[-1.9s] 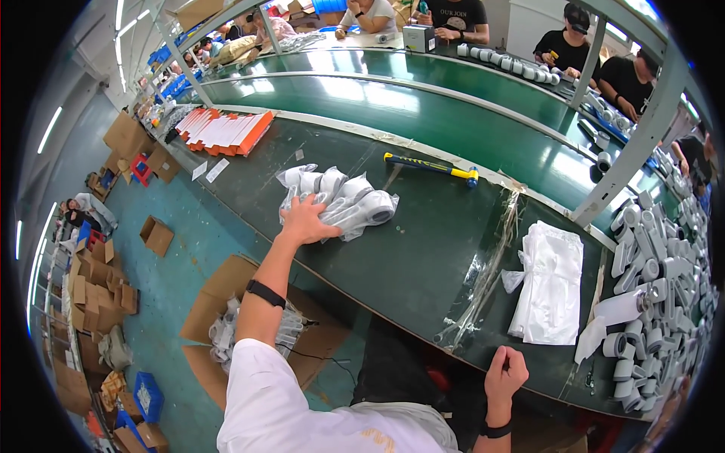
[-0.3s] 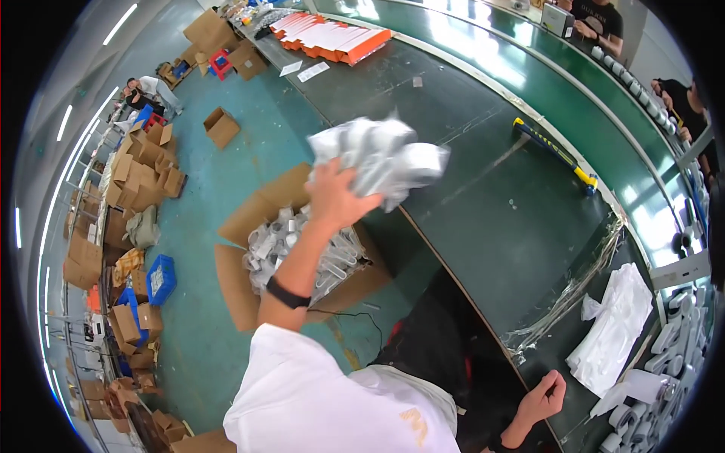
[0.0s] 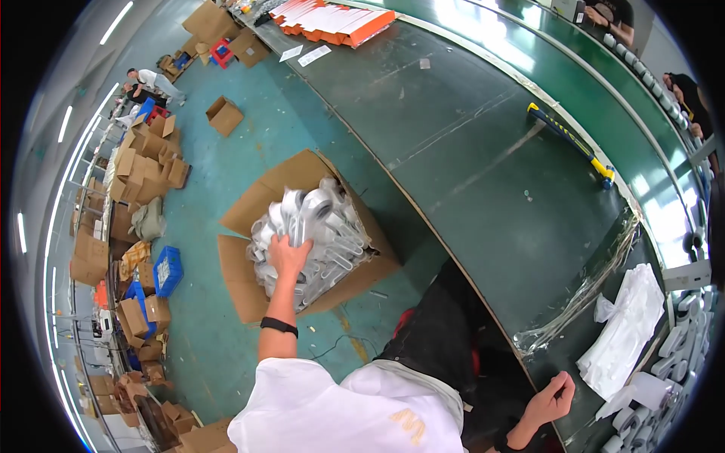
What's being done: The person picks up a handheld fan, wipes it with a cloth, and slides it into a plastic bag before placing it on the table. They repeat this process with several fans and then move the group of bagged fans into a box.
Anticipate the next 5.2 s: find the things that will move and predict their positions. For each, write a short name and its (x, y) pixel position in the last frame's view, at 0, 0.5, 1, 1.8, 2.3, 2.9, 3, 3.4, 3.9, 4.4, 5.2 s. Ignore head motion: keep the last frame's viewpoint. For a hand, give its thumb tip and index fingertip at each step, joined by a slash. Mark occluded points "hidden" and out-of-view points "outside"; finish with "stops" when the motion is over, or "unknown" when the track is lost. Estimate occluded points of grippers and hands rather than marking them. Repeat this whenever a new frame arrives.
white handheld fan: hidden hidden (625, 423) (627, 430) (591, 426) (597, 415) (597, 417) (599, 419) (553, 439) (573, 418) (594, 403)
clear plastic bag: hidden hidden hidden hidden (617, 376) (603, 402) (600, 403) (596, 403) (604, 414) (610, 404) (603, 405)
left hand: (310, 242)/(288, 239) (301, 220)/(281, 220) (462, 225)/(475, 209) (586, 364)/(597, 361) (606, 372)/(607, 365) (602, 389)/(607, 380) (602, 385)/(602, 380) (608, 379)/(605, 380) (601, 399)/(600, 396) (592, 414)/(600, 412) (585, 396)/(596, 375)
right hand: (564, 374)/(562, 374) (549, 365)/(547, 368) (609, 439)/(610, 439) (616, 437)/(636, 433) (574, 420)/(592, 416) (584, 404)/(600, 404) (582, 406)/(598, 405) (585, 405)/(598, 408) (535, 452)/(577, 430) (564, 419)/(584, 401) (593, 411)/(594, 393)

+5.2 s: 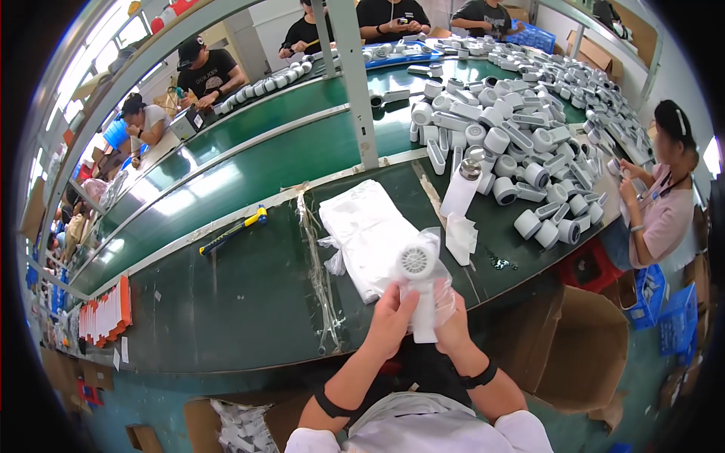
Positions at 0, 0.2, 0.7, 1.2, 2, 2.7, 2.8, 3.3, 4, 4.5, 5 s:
white handheld fan: (420, 285) (404, 289) (282, 287) (214, 310) stops
white handheld fan: (573, 229) (573, 229) (573, 229) (569, 232) (547, 263) (452, 265) (457, 268) (456, 304) (435, 294) (450, 278) (373, 278)
clear plastic bag: (423, 277) (409, 283) (288, 288) (216, 314) stops
clear plastic bag: hidden hidden hidden hidden hidden (418, 279) (411, 277) (416, 284) (431, 279) (447, 286) (376, 286)
left hand: (412, 294)/(404, 274) (408, 294)/(405, 278) (291, 307)/(282, 296) (221, 326)/(199, 320) (395, 279)/(393, 272) (410, 281)/(410, 280) (388, 271)/(395, 271) (402, 278)/(407, 278) (429, 293)/(434, 279) (415, 303)/(407, 282) (369, 297)/(371, 275)
right hand: (435, 283)/(418, 280) (427, 285)/(409, 290) (424, 331)/(429, 324) (581, 235)/(575, 218) (531, 282)/(544, 253) (422, 280)/(437, 264) (428, 279)/(442, 262) (456, 318)/(464, 289) (430, 302)/(436, 277) (451, 281)/(445, 268) (419, 313)/(421, 309)

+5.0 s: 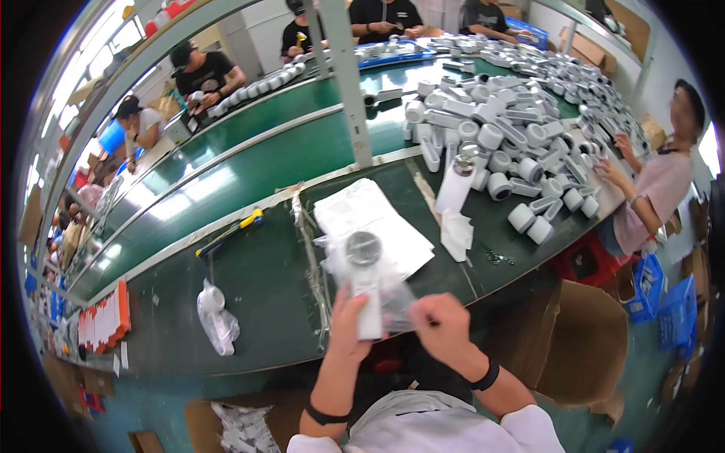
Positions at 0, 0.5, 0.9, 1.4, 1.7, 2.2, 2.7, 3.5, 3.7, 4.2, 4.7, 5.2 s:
white handheld fan: (366, 277) (228, 311) stops
white handheld fan: (544, 225) (544, 225) (545, 229) (520, 262) (448, 279) (448, 260) (470, 308) (439, 299) (441, 298) (438, 287) (402, 288) (330, 275)
clear plastic bag: (369, 285) (235, 312) stops
clear plastic bag: hidden hidden hidden hidden (391, 265) (408, 289) (415, 287) (417, 272) (423, 271) (435, 281) (408, 287) (333, 275)
left hand: (363, 296)/(364, 275) (235, 323)/(214, 313) (352, 297)/(344, 281) (386, 272)/(383, 269) (393, 267)/(390, 264) (390, 281)/(392, 278) (398, 281)/(397, 273) (403, 283)/(406, 276) (400, 287)/(404, 278) (443, 330)/(446, 325) (400, 283)/(411, 275) (311, 288)/(318, 280)
right hand: (413, 311)/(414, 307) (560, 230)/(557, 209) (555, 227)/(550, 217) (516, 272)/(513, 260) (431, 296)/(441, 279) (426, 280)/(441, 264) (461, 331)/(464, 299) (440, 312)/(445, 283) (442, 310)/(451, 286) (435, 297)/(454, 262) (426, 285)/(412, 281) (423, 325)/(421, 322)

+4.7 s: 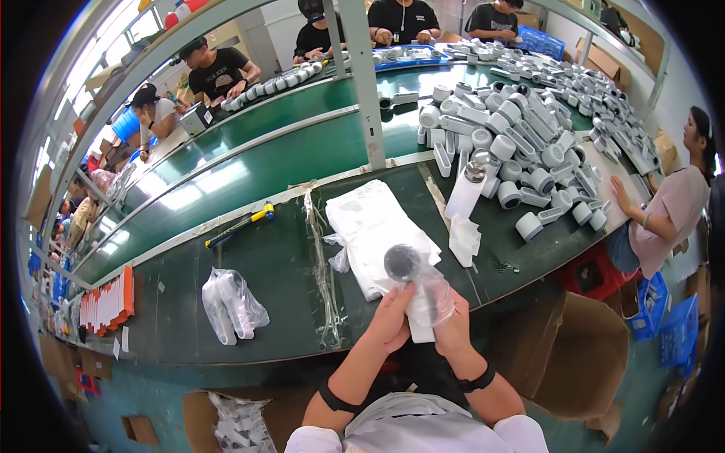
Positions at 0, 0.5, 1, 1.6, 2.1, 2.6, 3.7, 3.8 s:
white handheld fan: (411, 288) (341, 269) (255, 296) stops
white handheld fan: (537, 222) (537, 222) (536, 224) (535, 241) (477, 275) (459, 264) (427, 313) (427, 309)
clear plastic bag: (417, 288) (343, 269) (259, 298) stops
clear plastic bag: hidden hidden hidden hidden (398, 264) (420, 284) stops
left hand: (410, 283)/(420, 276) (321, 282)/(328, 274) (256, 310)/(232, 305) (397, 281)/(395, 270) (394, 260)/(393, 257) (406, 288)/(408, 282) (413, 284)/(411, 281) (409, 282)/(407, 278)
right hand: (435, 286)/(421, 283) (429, 327)/(427, 324) (552, 227)/(550, 205) (524, 257)/(530, 249) (460, 296)/(465, 286) (429, 287)/(443, 275) (433, 324)/(428, 295) (432, 321)/(429, 294)

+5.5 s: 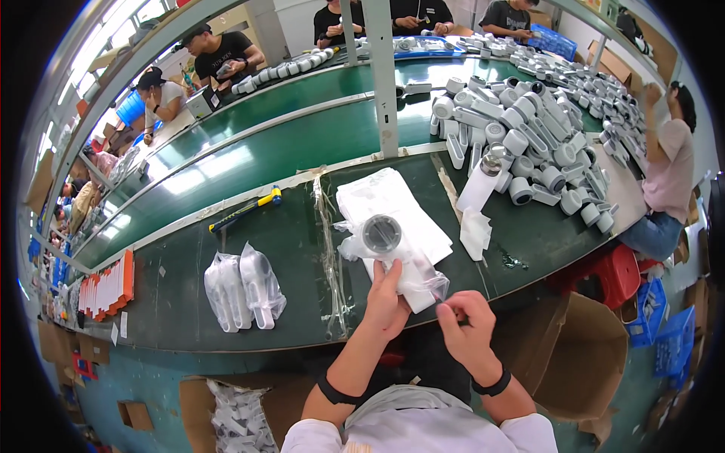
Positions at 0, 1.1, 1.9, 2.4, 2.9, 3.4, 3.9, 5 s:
white handheld fan: (394, 258) (273, 271) (272, 281) stops
white handheld fan: hidden hidden hidden (586, 231) (582, 228) (454, 313) (425, 306) (438, 283)
white handheld fan: (531, 193) (531, 193) (526, 208) (540, 224) stops
clear plastic bag: (397, 260) (283, 277) (282, 283) stops
clear plastic bag: hidden hidden hidden hidden (403, 249) (408, 260) (416, 271) (432, 278)
left hand: (396, 260)/(395, 244) (281, 291)/(260, 274) (406, 275)/(405, 264) (405, 266)/(403, 264) (403, 254)/(401, 251) (408, 262)/(405, 255) (401, 268)/(403, 265) (433, 317)/(439, 312)
right hand: (441, 306)/(449, 302) (510, 264)/(511, 258) (536, 216)/(538, 204) (583, 228)/(580, 227) (578, 229)/(576, 224) (453, 324)/(452, 299) (433, 315)/(440, 265) (434, 288)/(443, 256)

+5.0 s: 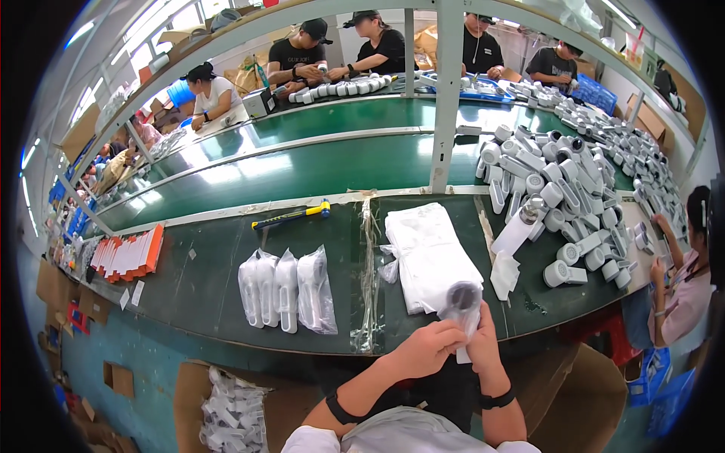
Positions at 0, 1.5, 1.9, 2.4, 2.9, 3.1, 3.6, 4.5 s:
white handheld fan: (249, 290) (249, 290) (249, 290) (232, 297) (234, 301) (233, 297) stops
white handheld fan: (267, 288) (267, 288) (267, 288) (267, 288) (267, 288) (250, 284) stops
white handheld fan: (288, 290) (288, 290) (288, 290) (288, 290) (288, 290) (266, 279) stops
white handheld fan: (313, 288) (313, 288) (313, 288) (313, 288) (313, 288) (289, 283) stops
white handheld fan: (463, 315) (396, 303) (325, 286) (309, 285) (309, 285) (306, 279) stops
clear plastic bag: (249, 291) (249, 291) (249, 291) (232, 298) (234, 302) (233, 298) stops
clear plastic bag: (267, 288) (267, 288) (267, 288) (267, 288) (267, 288) (250, 284) stops
clear plastic bag: (288, 290) (288, 290) (288, 290) (288, 290) (288, 290) (266, 279) stops
clear plastic bag: (316, 291) (316, 291) (316, 291) (316, 291) (316, 291) (287, 283) stops
clear plastic bag: (460, 309) (398, 306) (326, 291) (311, 290) (311, 290) (308, 284) stops
left hand: (454, 345)/(462, 340) (396, 301)/(401, 291) (324, 314)/(313, 300) (238, 309)/(227, 312) (319, 306)/(285, 284) (299, 309)/(270, 291) (299, 311)/(274, 294) (299, 310)/(274, 298)
right hand: (458, 320)/(471, 292) (444, 337)/(445, 337) (464, 342)/(460, 343) (464, 341)/(459, 343) (453, 323)/(449, 326) stops

